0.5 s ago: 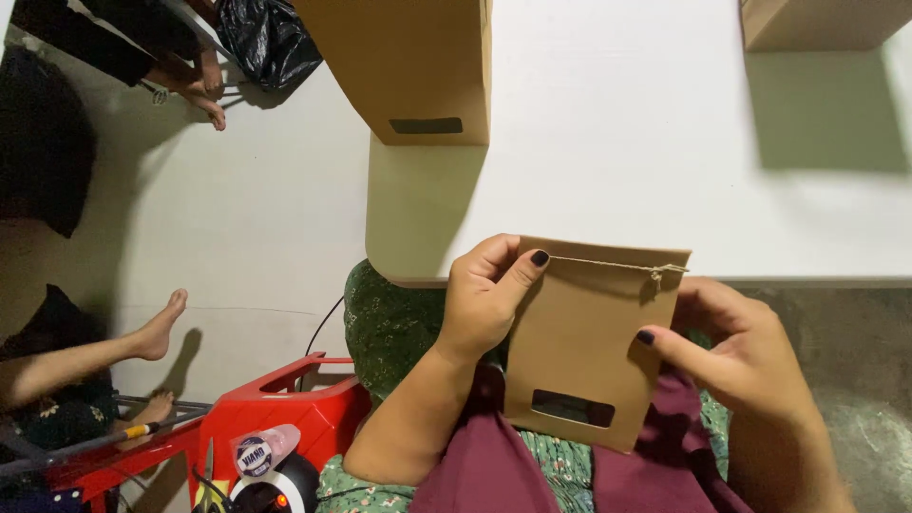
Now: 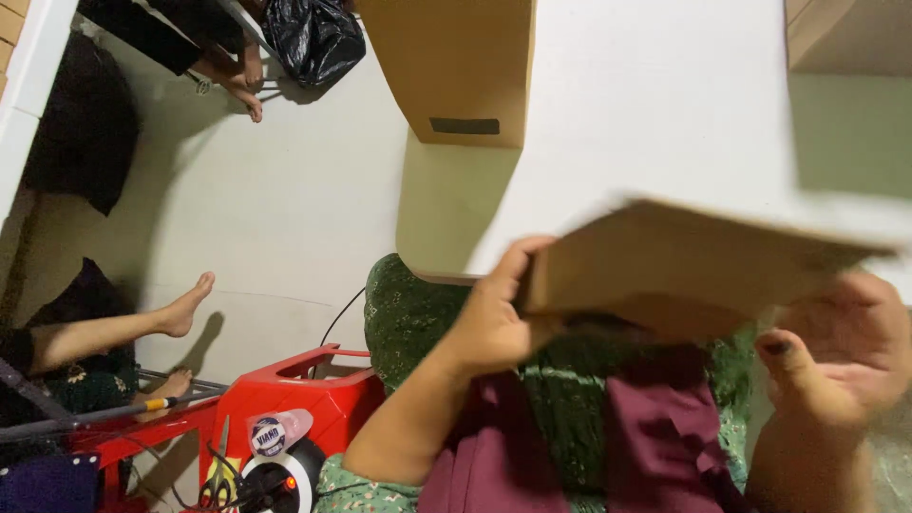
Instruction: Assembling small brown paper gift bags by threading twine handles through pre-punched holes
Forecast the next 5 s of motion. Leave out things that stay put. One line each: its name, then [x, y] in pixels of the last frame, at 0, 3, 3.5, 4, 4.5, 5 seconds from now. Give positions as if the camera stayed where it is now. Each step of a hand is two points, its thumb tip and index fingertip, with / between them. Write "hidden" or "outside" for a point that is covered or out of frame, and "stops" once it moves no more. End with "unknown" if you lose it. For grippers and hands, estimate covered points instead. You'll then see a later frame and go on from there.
brown paper window bag with twine: [684, 271] [442, 102] stops
brown paper window bag with twine: hidden hidden [824, 225] [656, 334] [662, 294] [620, 328]
left hand: [567, 322]/[557, 247] [597, 251]/[604, 227] [592, 242]/[595, 211] [607, 339]/[639, 271] [597, 325]/[592, 269] [566, 290]/[575, 270]

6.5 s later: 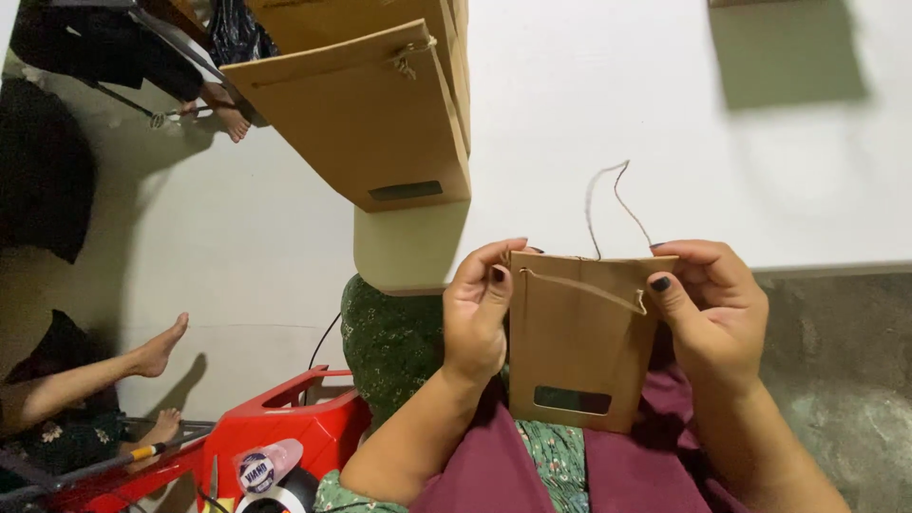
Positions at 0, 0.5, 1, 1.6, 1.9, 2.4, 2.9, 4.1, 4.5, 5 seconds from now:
brown paper window bag with twine: [584, 339] [592, 340] [588, 346] [589, 349] [585, 343] [618, 346] [624, 336] [581, 342] [600, 339] [612, 351]
left hand: [514, 267]/[523, 249] [368, 255]/[373, 257] [298, 270]/[303, 272] [320, 287]/[312, 294] [412, 284]/[418, 288] [501, 299]/[505, 275] [569, 224]/[567, 245] [534, 226]/[534, 249] [536, 238]/[547, 256] [555, 243]/[562, 262]
right hand: [655, 275]/[661, 253] [670, 277]/[679, 255] [668, 281]/[670, 260] [656, 290]/[643, 284] [653, 278]/[646, 282] [684, 276]/[678, 277] [683, 228]/[679, 238] [645, 235]/[634, 254] [666, 240]/[647, 255] [738, 196]/[720, 159]

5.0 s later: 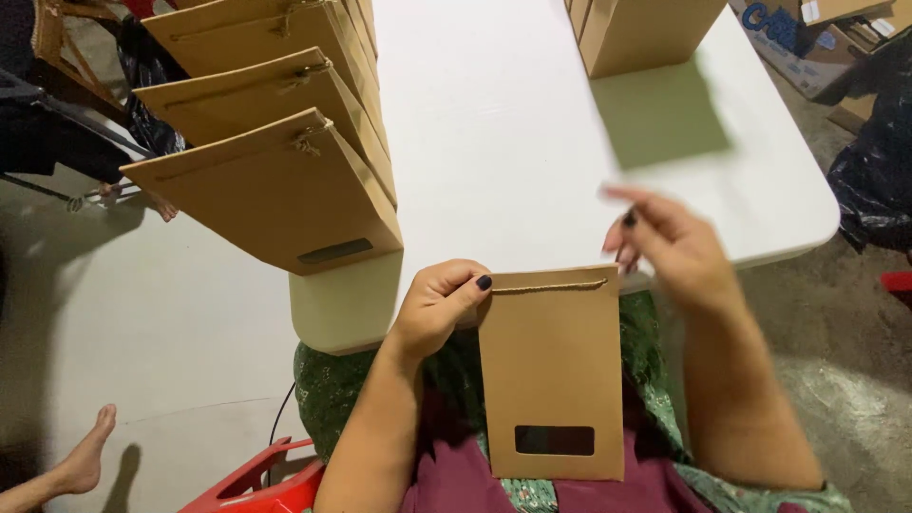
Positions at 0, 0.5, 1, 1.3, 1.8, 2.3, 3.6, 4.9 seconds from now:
brown paper window bag with twine: [553, 373] [550, 369] [549, 371] [548, 367] [550, 371] [554, 370] [543, 368] [628, 265]
left hand: [486, 280]/[496, 297] [479, 277]/[494, 290] [486, 285]/[497, 299] [480, 281]/[491, 295] [480, 282]/[479, 300] [483, 282]/[485, 299] [491, 286]/[492, 302] [477, 280]/[487, 245]
right hand: [633, 216]/[614, 186] [744, 29]/[724, 8] [574, 289]/[568, 279] [584, 265]/[574, 275] outside/[718, 25] [686, 135]/[647, 122] [557, 234]/[545, 254] [679, 305]/[668, 246]

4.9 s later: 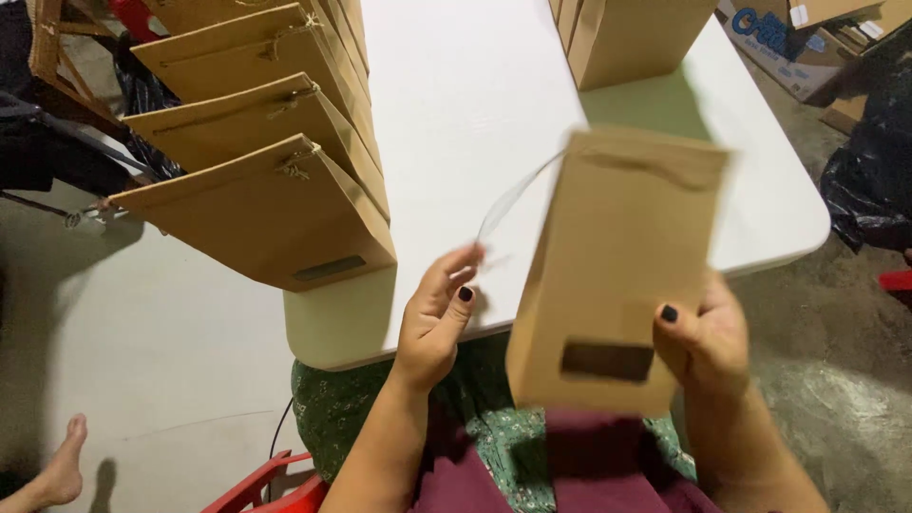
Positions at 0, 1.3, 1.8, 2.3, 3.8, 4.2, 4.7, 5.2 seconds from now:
brown paper window bag with twine: [620, 271] [612, 176] [524, 315] [537, 307] [516, 420] [525, 417] [533, 387] [524, 387]
left hand: [469, 289]/[479, 254] [522, 276]/[478, 204] [473, 261]/[481, 232] [483, 240]/[484, 223] [505, 326]/[494, 366] [499, 318]/[479, 361] [433, 316]/[502, 297] [482, 332]/[488, 311]
right hand: [671, 310]/[660, 250] [607, 227]/[629, 176] [569, 336]/[540, 269] [557, 247]/[553, 223] [584, 392]/[544, 356] [584, 298]/[567, 273] [585, 282]/[587, 270] [600, 304]/[606, 296]

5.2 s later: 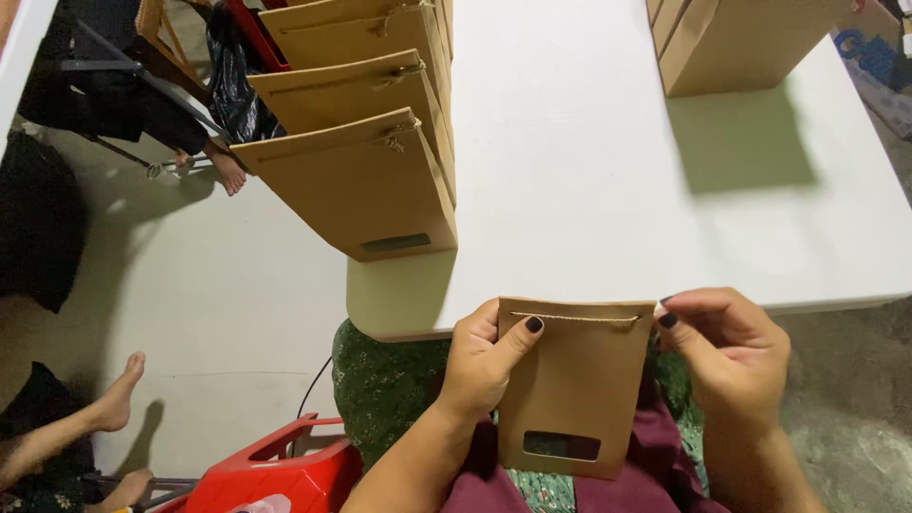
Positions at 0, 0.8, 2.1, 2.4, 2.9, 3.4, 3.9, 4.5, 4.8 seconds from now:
left hand: [536, 323]/[543, 304] [608, 311]/[617, 293] [597, 288]/[599, 288] [595, 289]/[593, 290] [589, 285]/[595, 291] [597, 280]/[582, 291] [592, 286]/[586, 290] stops
right hand: [661, 314]/[669, 307] [642, 326]/[628, 321] [623, 290]/[621, 271] [619, 282]/[623, 275] [605, 312]/[606, 289] [611, 305]/[613, 289] [608, 290]/[607, 293] [613, 290]/[609, 296] [617, 302]/[621, 306]

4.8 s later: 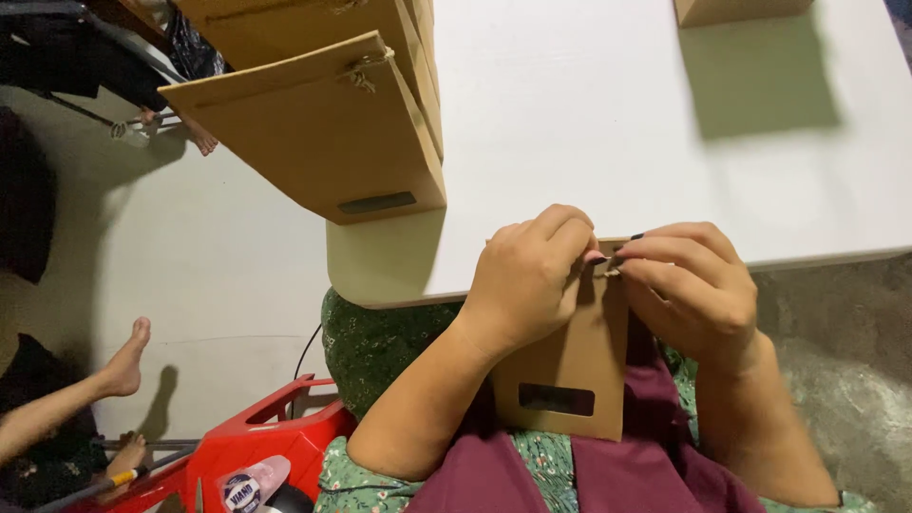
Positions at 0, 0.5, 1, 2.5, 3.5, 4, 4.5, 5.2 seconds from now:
brown paper window bag with twine: [323, 131] [323, 131] [323, 131] [317, 46] hidden hidden hidden hidden
brown paper window bag with twine: [566, 356] [566, 364] [567, 372] [342, 158] [330, 42] [340, 12] [336, 7] outside
row of brown paper bags: [305, 21] [305, 21] [305, 21] outside hidden hidden hidden hidden
left hand: [590, 253]/[583, 256] [603, 260]/[596, 252] [601, 266]/[591, 260] [389, 226]/[313, 186] [372, 125]/[323, 118] [372, 79]/[322, 69] [371, 80]/[312, 51] [518, 217]/[447, 153]
right hand: [623, 269]/[627, 273] [648, 275]/[639, 260] [610, 311]/[618, 265] [440, 253]/[454, 178] [698, 233]/[728, 195] [701, 230]/[733, 195] [699, 229]/[724, 198] [725, 186]/[749, 159]

